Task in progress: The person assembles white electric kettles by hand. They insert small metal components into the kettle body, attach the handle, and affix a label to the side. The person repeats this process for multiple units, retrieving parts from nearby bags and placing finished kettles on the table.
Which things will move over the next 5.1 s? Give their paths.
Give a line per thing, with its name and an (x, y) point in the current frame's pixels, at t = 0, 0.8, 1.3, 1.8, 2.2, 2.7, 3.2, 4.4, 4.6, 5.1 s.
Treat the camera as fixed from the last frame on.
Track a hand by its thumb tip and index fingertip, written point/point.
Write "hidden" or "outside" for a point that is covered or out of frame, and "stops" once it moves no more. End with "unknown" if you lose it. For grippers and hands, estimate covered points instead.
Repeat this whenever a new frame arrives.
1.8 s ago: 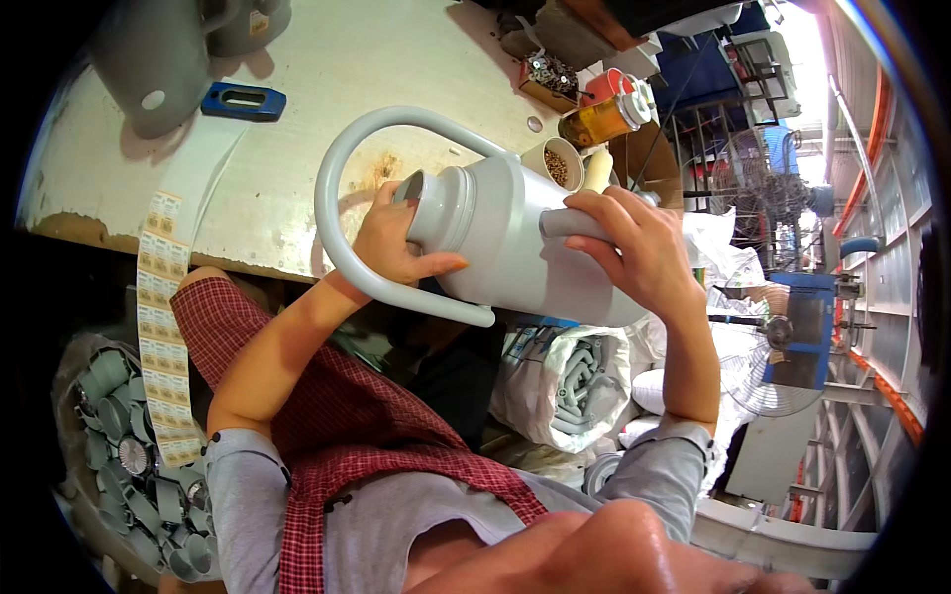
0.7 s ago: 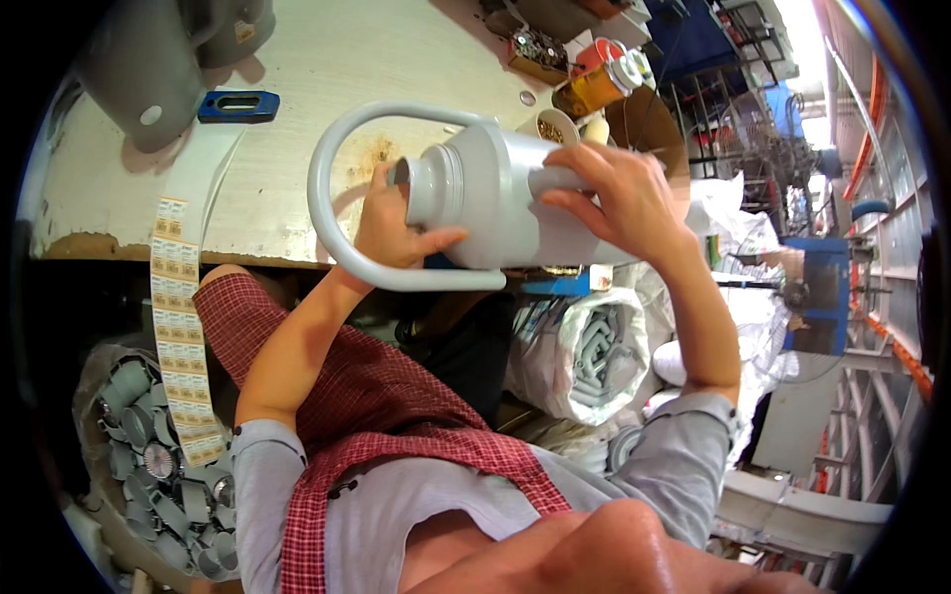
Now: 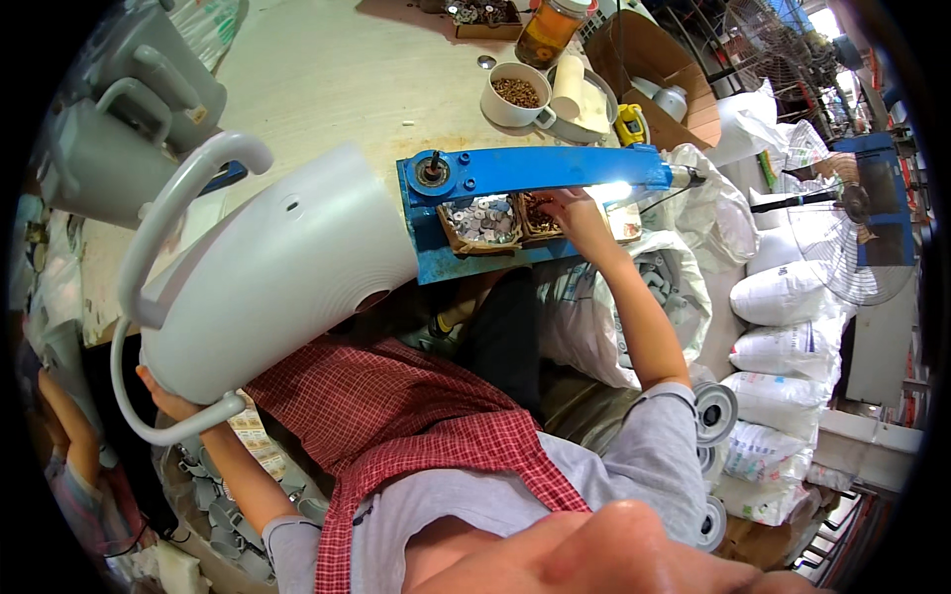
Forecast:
white kettle body: (275, 279) (295, 257) (284, 274) (296, 260) (313, 269) (322, 259) (364, 215) (352, 220) (354, 218) (353, 250)
left hand: (143, 367)/(157, 332) (156, 352)/(178, 323) (155, 366)/(171, 333) (162, 350)/(182, 325) (167, 350)/(196, 332) (165, 338)/(194, 317) (198, 279)/(230, 262) (183, 267)/(220, 273) (189, 270)/(225, 272) (187, 350)/(209, 323)
right hand: (547, 205)/(540, 188) (435, 153)/(446, 150) (490, 238)/(484, 225) (502, 217)/(493, 207) (502, 198)/(502, 192) (480, 176)/(498, 136) (514, 218)/(524, 191) (443, 152)/(428, 102) (449, 146)/(432, 97) (436, 199)/(420, 154)

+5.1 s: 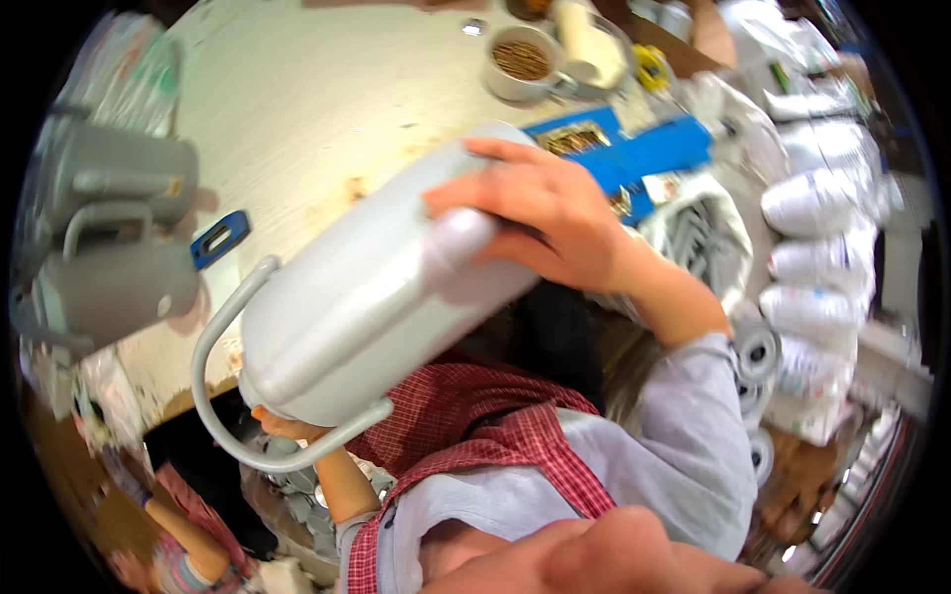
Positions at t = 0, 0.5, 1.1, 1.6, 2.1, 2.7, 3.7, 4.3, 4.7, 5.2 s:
white kettle body: (389, 282) (253, 206) (352, 355) (339, 394) (341, 439) (406, 494) (369, 486) (341, 424) (338, 420) (337, 418)
round gray kettle base: hidden hidden (692, 223) (373, 287) (347, 315) (411, 412) (448, 413) (445, 375) (447, 368) (448, 365)
small barcode sticker: hidden hidden hidden hidden hidden hidden (244, 303) (428, 523) (400, 514) (404, 517)
left hand: (255, 409)/(266, 375) (218, 401)/(208, 365) (295, 500)/(294, 477) (311, 528)/(306, 506) (341, 578)/(328, 558) (391, 592)/(380, 575) (290, 582)/(282, 561) (265, 550)/(261, 532) stops
right hand: (474, 254)/(442, 209) (732, 268)/(746, 250) (708, 343)/(717, 277) (408, 486)/(336, 451) (353, 530)/(265, 465) (385, 533)/(320, 482) (249, 301)/(246, 291) (413, 515)/(383, 522) (382, 512)/(355, 514) (384, 515)/(359, 517)

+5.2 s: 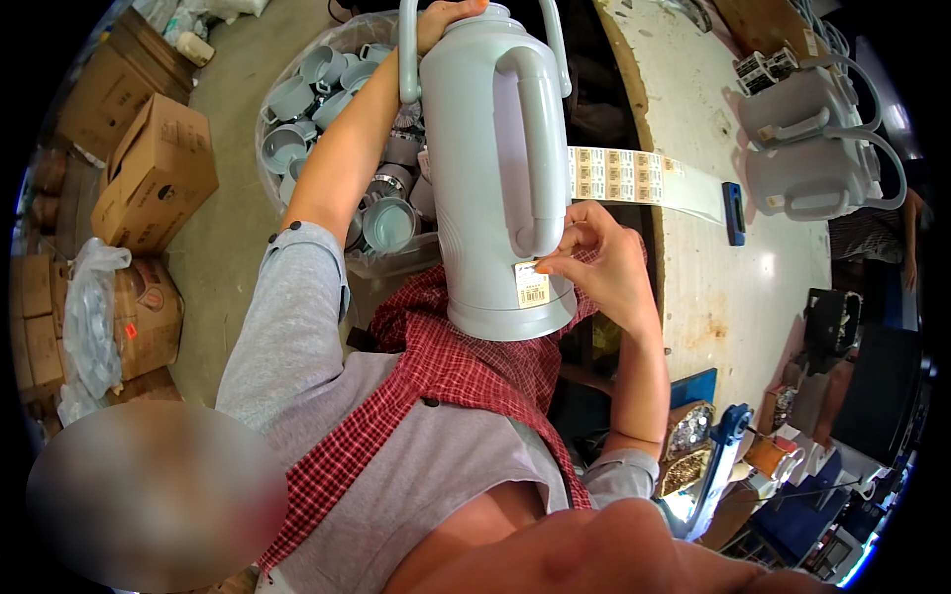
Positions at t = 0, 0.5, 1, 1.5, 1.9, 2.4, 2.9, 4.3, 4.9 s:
white kettle body: (495, 175) (486, 172) (536, 76) (686, 80) (720, 87) hidden hidden hidden hidden
strip of barcode labels: (612, 174) (612, 174) (612, 174) (612, 174) (569, 174) (573, 139) (669, 275) (663, 231) (654, 262)
round gray kettle base: (513, 319) (503, 320) (550, 230) (654, 116) (676, 105) hidden hidden hidden hidden
small barcode sticker: (532, 284) (522, 282) (605, 196) hidden hidden hidden hidden hidden hidden
left hand: (477, 7)/(491, 30) (467, 9)/(481, 33) outside (795, 22)/(784, 6) (452, 169)/(461, 140) (443, 119)/(449, 94) (603, 225)/(607, 161) (632, 247)/(634, 233) (642, 245)/(632, 238)
right hand: (546, 261)/(558, 226) (536, 273)/(548, 220) (724, 260)/(746, 250) (713, 225)/(734, 218) (727, 222)/(742, 216) (720, 315)/(731, 302) (565, 250)/(645, 251) (634, 277)/(653, 276) (602, 259)/(622, 257)

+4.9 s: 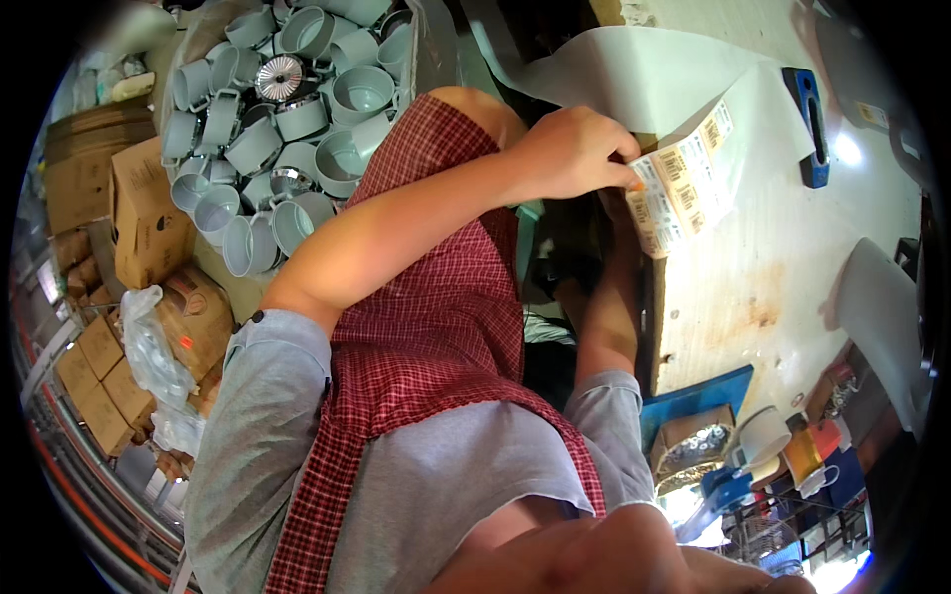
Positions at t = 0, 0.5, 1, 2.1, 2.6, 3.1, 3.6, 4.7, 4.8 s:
white kettle body: (884, 319) (884, 319) (884, 319) (884, 319) (884, 319) (884, 319) (884, 319) (512, 286) (510, 292)
strip of barcode labels: (679, 186) (665, 199) (640, 101) (704, 127) (689, 116) (673, 154) (645, 120) (751, 172) (751, 172)
blue utility knife: (807, 126) (807, 126) (807, 126) (825, 115) (831, 137) stops
left hand: (635, 187)/(622, 169) (655, 205)/(660, 168) (650, 89)/(667, 43) (743, 42)/(749, 48) (603, 105)/(615, 94) (571, 169)/(605, 154) (587, 126)/(566, 102) (680, 441)/(702, 362) (670, 455)/(696, 354)
right hand: (612, 168)/(643, 160) (613, 190)/(646, 185) (762, 238)/(788, 215) (816, 139)/(841, 137) (632, 169)/(663, 181) (583, 219)/(598, 207) (567, 271)/(588, 256) (650, 450)/(681, 450) (663, 474)/(674, 474)

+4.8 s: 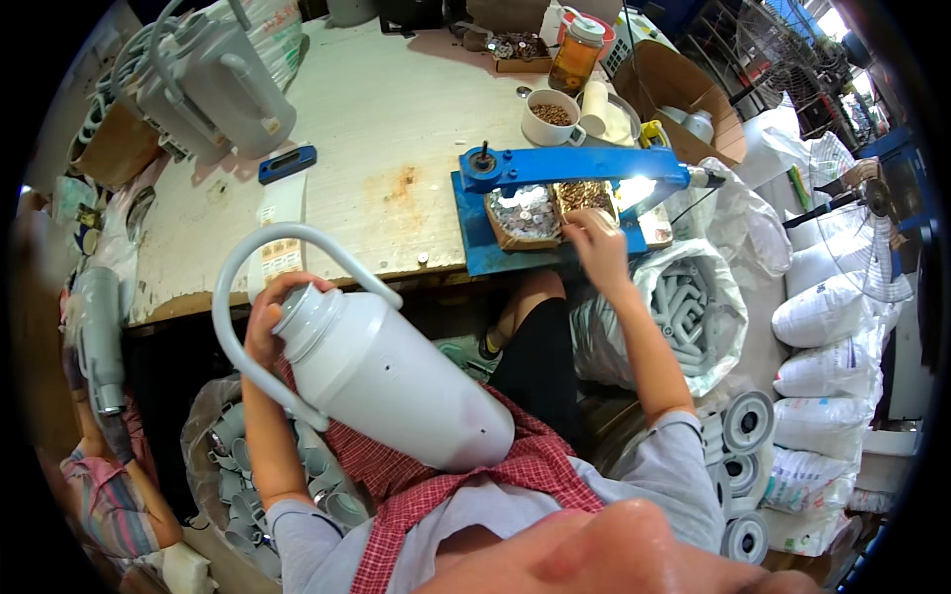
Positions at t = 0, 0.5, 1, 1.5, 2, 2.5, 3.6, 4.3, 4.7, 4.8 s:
white kettle body: (401, 379) (426, 356) (354, 319) (314, 285) (326, 273) (346, 262) (435, 220) (541, 204) (494, 193) (490, 194)
left hand: (275, 310)/(318, 279) (342, 284)/(356, 246) (195, 336)/(210, 302) (193, 361)/(201, 326) (197, 345)/(210, 315) (208, 324)/(227, 297) (249, 228)/(271, 200) (401, 180)/(398, 164) (368, 190)/(366, 163) (359, 200)/(354, 177)
right hand: (569, 229)/(569, 216) (579, 198)/(583, 197) (490, 142)/(500, 139) (517, 165)/(523, 154) (534, 216)/(529, 211) (509, 147)/(500, 132) (579, 208)/(575, 196) (670, 194)/(665, 185) (673, 265)/(686, 255) (681, 283)/(691, 280)

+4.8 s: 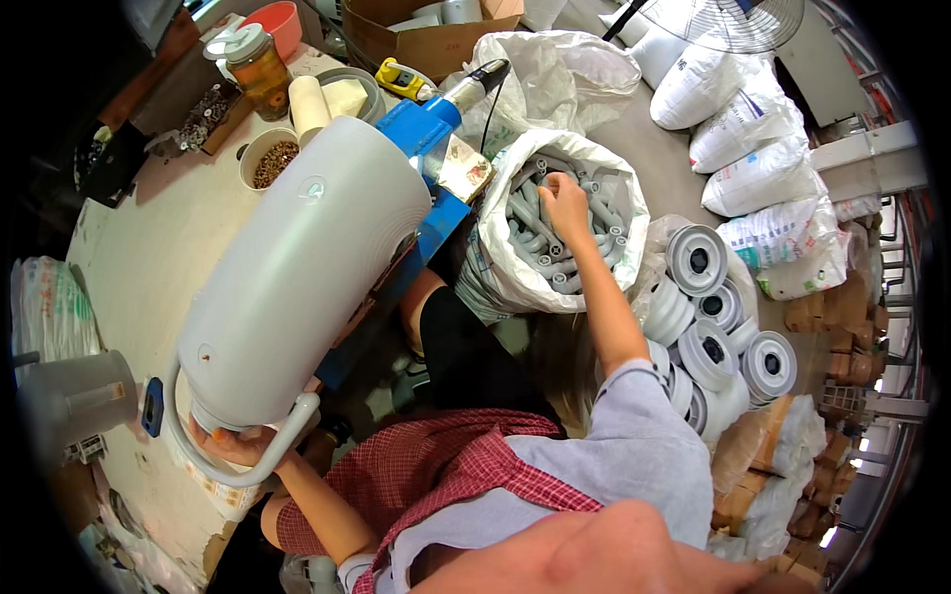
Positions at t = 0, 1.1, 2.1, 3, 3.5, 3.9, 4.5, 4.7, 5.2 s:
white kettle body: (300, 267) (304, 264) (285, 282) (242, 353) (247, 335) (272, 321) (240, 432) (235, 458) (230, 505)
gray plastic side handle: hidden hidden (558, 93) (216, 319) (222, 300) (231, 296) (157, 478) (152, 511) (150, 563)
left hand: (210, 438)/(192, 408) (210, 423)/(211, 388) (234, 386)/(250, 374) (236, 387)/(243, 371) (247, 365)/(248, 352) (259, 323)/(278, 324) (232, 349)/(248, 346) (239, 383)/(250, 373) (243, 585)/(235, 561)
right hand: (540, 189)/(549, 176) (581, 258)/(565, 238) (562, 100)/(555, 71) (242, 315)/(194, 323) (241, 297)/(201, 296) (205, 306)/(211, 274) (248, 463)/(226, 460) (264, 481)/(247, 482) (407, 186)/(395, 178)

